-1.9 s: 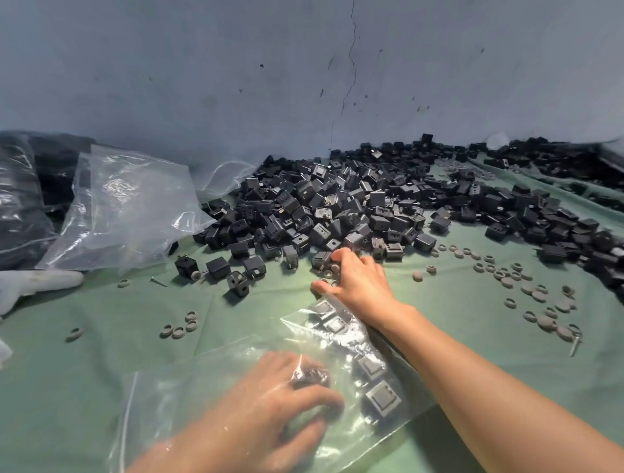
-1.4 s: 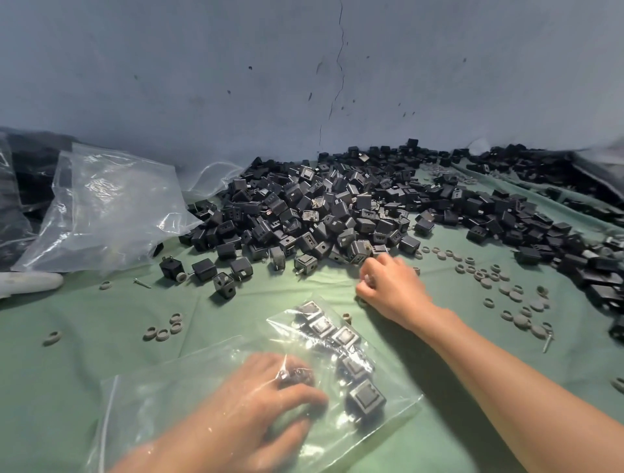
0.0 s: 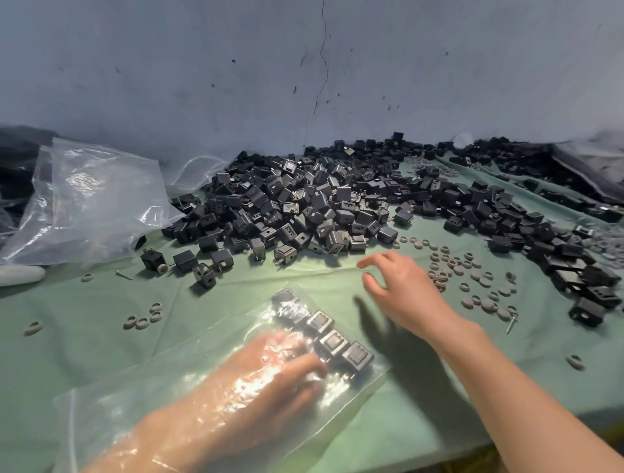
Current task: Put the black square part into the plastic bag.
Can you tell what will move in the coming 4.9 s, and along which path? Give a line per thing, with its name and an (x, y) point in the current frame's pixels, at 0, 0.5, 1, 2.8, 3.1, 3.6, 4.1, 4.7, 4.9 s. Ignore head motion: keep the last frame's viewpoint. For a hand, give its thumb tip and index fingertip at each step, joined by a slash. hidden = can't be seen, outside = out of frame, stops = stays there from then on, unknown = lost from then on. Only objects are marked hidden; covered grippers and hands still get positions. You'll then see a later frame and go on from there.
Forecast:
clear plastic zip bag: (229, 385) (237, 376) (238, 373) (281, 353) (318, 347) (322, 340) (327, 344) (334, 339) (335, 339)
handful of black square parts: (202, 265) (202, 265) (202, 265) (202, 265) (202, 265) (206, 260) (209, 264) (204, 271) (184, 254)
right hand: (361, 273)/(356, 264) (319, 297)/(304, 293) (352, 291)/(333, 291) (305, 319)/(306, 283) (343, 315)/(341, 278) (297, 325)/(289, 292) (277, 334)/(221, 318) (258, 340)/(250, 330) (258, 339)/(252, 332)

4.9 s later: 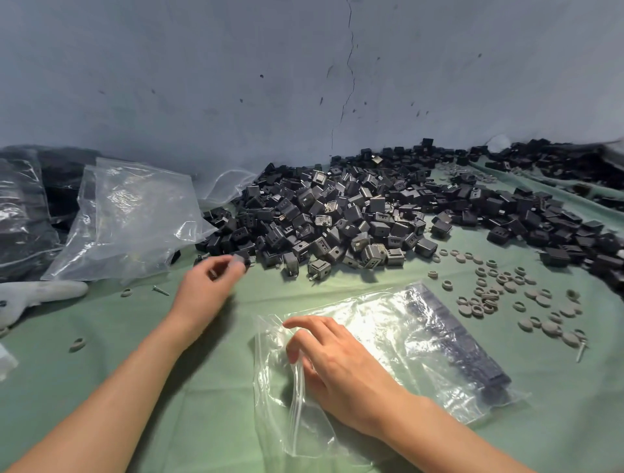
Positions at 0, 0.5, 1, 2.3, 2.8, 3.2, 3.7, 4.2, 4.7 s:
clear plastic zip bag: (380, 366) (377, 366) (380, 365) (375, 367) (383, 370) (400, 375) (403, 375) (378, 387) (369, 378)
handful of black square parts: (219, 270) (198, 264) (209, 270) (236, 258) (204, 290) (263, 352) (281, 346) (301, 393) (315, 396)
left hand: (241, 260)/(241, 263) (195, 234)/(197, 244) (228, 274)/(216, 260) (249, 261)/(240, 247) (208, 245)/(230, 253) (260, 308)/(273, 324) (284, 334)/(288, 325) (296, 362)/(294, 351) (315, 349)/(319, 332)
right hand: (297, 363)/(291, 355) (294, 366)/(292, 355) (290, 369)/(291, 356) (299, 364)/(295, 356) (301, 353)/(292, 352) (310, 352)/(298, 341) (321, 331)/(307, 321) (387, 280)/(370, 259) (392, 300)/(387, 276)

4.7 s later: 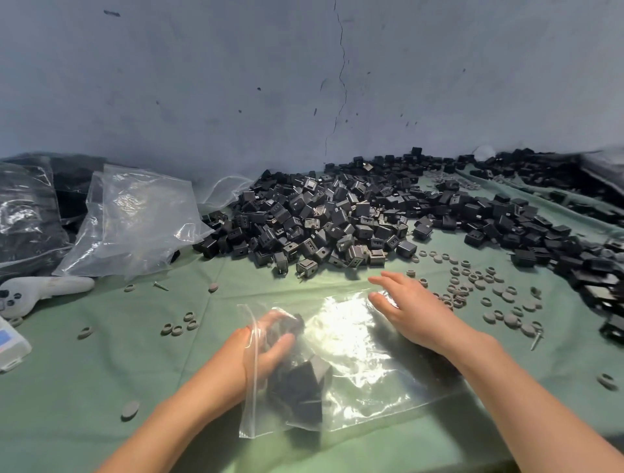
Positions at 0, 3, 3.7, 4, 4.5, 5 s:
left hand: (296, 335)/(301, 321) (331, 312)/(332, 329) (313, 326)/(312, 334) (333, 326)/(335, 316) (348, 333)/(352, 321) (357, 322)/(357, 316)
right hand: (369, 294)/(367, 274) (399, 283)/(384, 277) (397, 287)/(385, 278) (404, 286)/(386, 278) (395, 285)/(379, 277) (380, 292)/(369, 281)

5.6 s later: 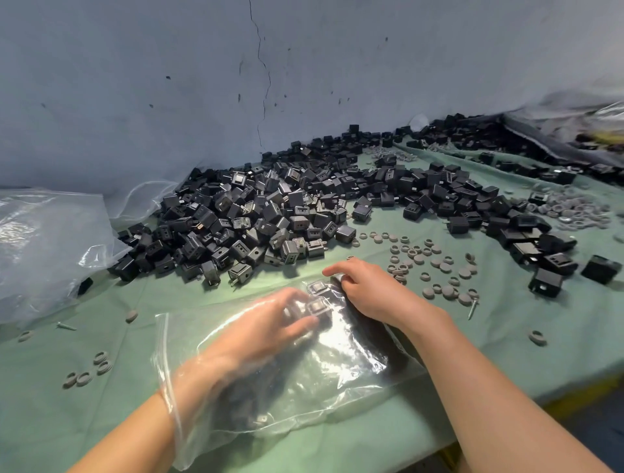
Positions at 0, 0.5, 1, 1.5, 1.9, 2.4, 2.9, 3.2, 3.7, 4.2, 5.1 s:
black square part: hidden hidden (263, 372) (271, 329) (279, 349) (316, 336) (337, 322) stops
black square part: hidden hidden hidden hidden hidden hidden (265, 401) (265, 401) (269, 385) (287, 373) (331, 350)
left hand: (321, 327)/(321, 309) (308, 311)/(318, 303) (262, 381)/(269, 361) (262, 345)/(277, 321) (255, 367)/(276, 339) (308, 345)/(321, 330) (318, 328)/(317, 330) (240, 371)/(249, 359) (260, 400)/(270, 374) (276, 345)/(271, 362) (323, 359)/(322, 338)
right hand: (346, 276)/(321, 270) (342, 274)/(321, 268) (334, 276)/(317, 266) (340, 270)/(321, 262) (340, 268)/(322, 257) (349, 263)/(330, 253) (345, 266)/(326, 254) (344, 273)/(326, 258) (355, 267)/(337, 255) (354, 268)/(336, 256) (356, 262)/(336, 248)

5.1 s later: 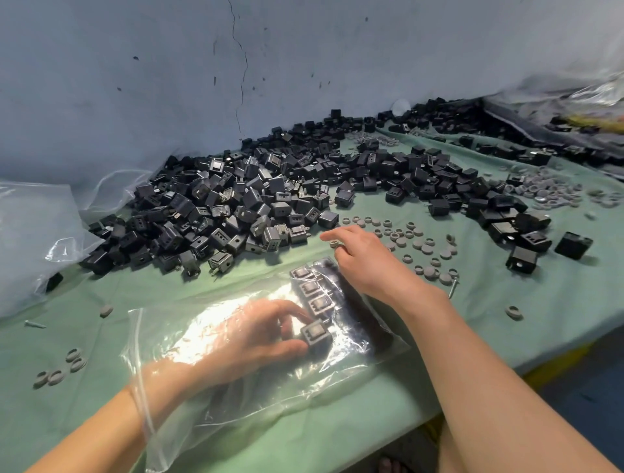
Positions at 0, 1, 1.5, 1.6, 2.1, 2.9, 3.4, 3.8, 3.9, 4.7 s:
clear plastic zip bag: (263, 351) (272, 348) (271, 349) (267, 349) (265, 354) (265, 356) (252, 348) (256, 349) (256, 349) (248, 356)
black square part: (315, 335) (331, 324) (331, 324) (331, 324) hidden hidden hidden hidden hidden hidden
black square part: hidden (203, 390) (277, 364) (285, 367) (321, 367) hidden hidden hidden hidden hidden
left hand: (306, 344)/(306, 323) (204, 406)/(204, 384) (273, 377)/(276, 343) (270, 387)/(284, 352) (308, 373)/(322, 353) (277, 310)/(291, 338) (119, 311)/(165, 339) (135, 322)/(172, 344) (167, 350)/(188, 375) (101, 336)/(123, 319)
right hand: (338, 246)/(318, 233) (330, 260)/(311, 246) (334, 259)/(316, 246) (336, 256)/(318, 244) (339, 248)/(321, 236) (315, 260)/(302, 251) (285, 285)/(283, 263) (285, 286)/(281, 263) (285, 286)/(282, 263) (297, 237)/(295, 213)

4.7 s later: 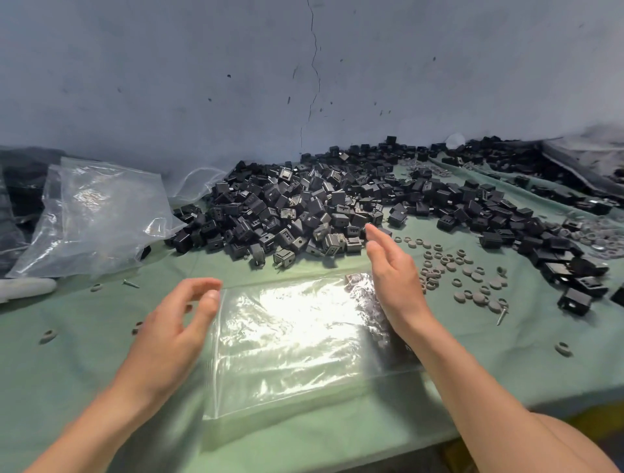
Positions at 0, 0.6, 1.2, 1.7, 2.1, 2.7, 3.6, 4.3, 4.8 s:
handful of black square parts: hidden hidden hidden (272, 254) (283, 246) (283, 248) (250, 237) (214, 254) (227, 260)
left hand: (215, 296)/(224, 287) (247, 340)/(252, 306) (231, 316)/(239, 291) (298, 262)/(270, 226) (308, 251)/(285, 235) (309, 253)/(286, 238) (261, 212)/(259, 227) (216, 232)/(234, 243) (230, 230)/(248, 245)
right hand: (366, 244)/(365, 224) (332, 264)/(338, 249) (329, 260)/(329, 244) (370, 243)/(364, 230) (387, 234)/(379, 223) (383, 237)/(375, 225) (379, 239)/(370, 229) (365, 249)/(357, 237) (331, 257)/(321, 251)

